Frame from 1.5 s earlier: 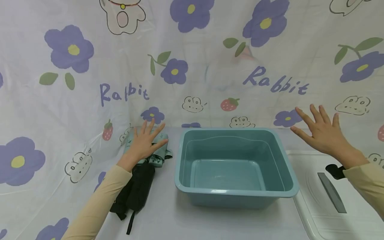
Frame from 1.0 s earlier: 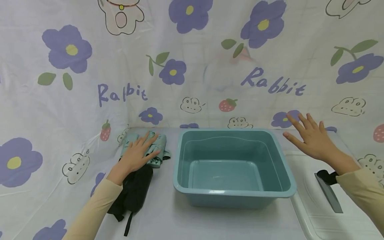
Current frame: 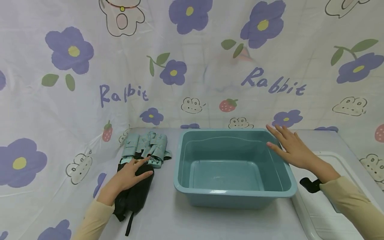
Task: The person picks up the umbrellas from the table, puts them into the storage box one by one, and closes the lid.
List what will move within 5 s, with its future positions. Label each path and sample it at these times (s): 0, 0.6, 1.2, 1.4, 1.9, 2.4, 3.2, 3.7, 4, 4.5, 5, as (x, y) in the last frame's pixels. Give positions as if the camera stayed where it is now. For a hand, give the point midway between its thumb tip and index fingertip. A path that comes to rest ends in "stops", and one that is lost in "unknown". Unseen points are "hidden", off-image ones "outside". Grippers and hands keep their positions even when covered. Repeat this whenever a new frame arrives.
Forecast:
black folded umbrella in sleeve: (140, 190) (140, 190) (140, 190) (141, 189) (142, 187) (146, 179) (152, 167) (156, 161) (161, 156) (169, 149) (182, 148)
left hand: (157, 161) (159, 169) (159, 171) (159, 171) (159, 168) (162, 160) (165, 148) (167, 142) (170, 138) (176, 131) (187, 130)

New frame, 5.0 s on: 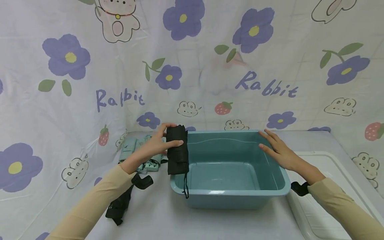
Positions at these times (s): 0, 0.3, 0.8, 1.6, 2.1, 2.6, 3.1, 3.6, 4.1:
black folded umbrella in sleeve: (178, 150) (184, 150) (194, 152) (205, 153) (214, 155) (229, 163) (240, 169) (245, 170) (248, 172)
left hand: (182, 132) (189, 132) (198, 134) (209, 136) (218, 138) (232, 144) (241, 151) (245, 153) (248, 157)

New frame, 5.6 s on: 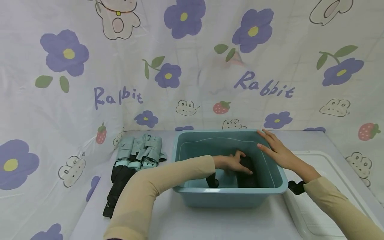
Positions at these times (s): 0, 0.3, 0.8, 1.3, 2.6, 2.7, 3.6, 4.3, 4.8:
left hand: (246, 159) (245, 155) (244, 144) (235, 139) (206, 135) (203, 134) (179, 134) (166, 147) (161, 159)

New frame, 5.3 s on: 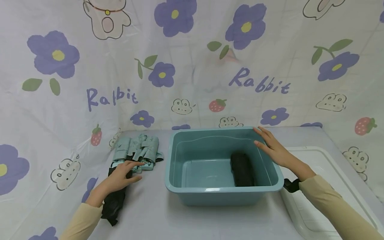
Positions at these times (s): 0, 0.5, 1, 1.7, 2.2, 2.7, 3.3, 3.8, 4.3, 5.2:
black folded umbrella with loop strap: (118, 193) (118, 193) (118, 193) (119, 191) (121, 186) (130, 178) (135, 170) (138, 166) (144, 160) (157, 153)
left hand: (150, 166) (140, 172) (135, 175) (135, 172) (137, 167) (142, 161) (144, 151) (148, 147) (152, 141) (167, 132)

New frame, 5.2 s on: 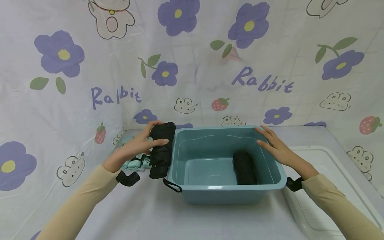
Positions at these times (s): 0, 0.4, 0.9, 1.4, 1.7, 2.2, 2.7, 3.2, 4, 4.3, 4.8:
black folded umbrella with loop strap: (161, 149) (171, 148) (183, 149) (194, 154) (199, 157) (210, 159) (220, 162) (225, 167) (229, 170) stops
left hand: (170, 131) (178, 130) (191, 131) (201, 136) (207, 138) (216, 140) (224, 145) (228, 151) (234, 158) stops

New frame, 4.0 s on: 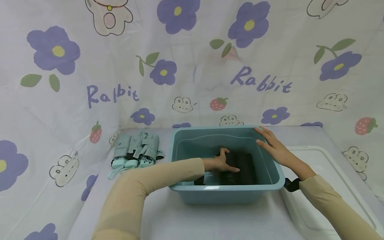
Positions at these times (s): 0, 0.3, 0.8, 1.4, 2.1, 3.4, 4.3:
left hand: (233, 157) (234, 159) (232, 156) (228, 153) (225, 143) (195, 121) (174, 123)

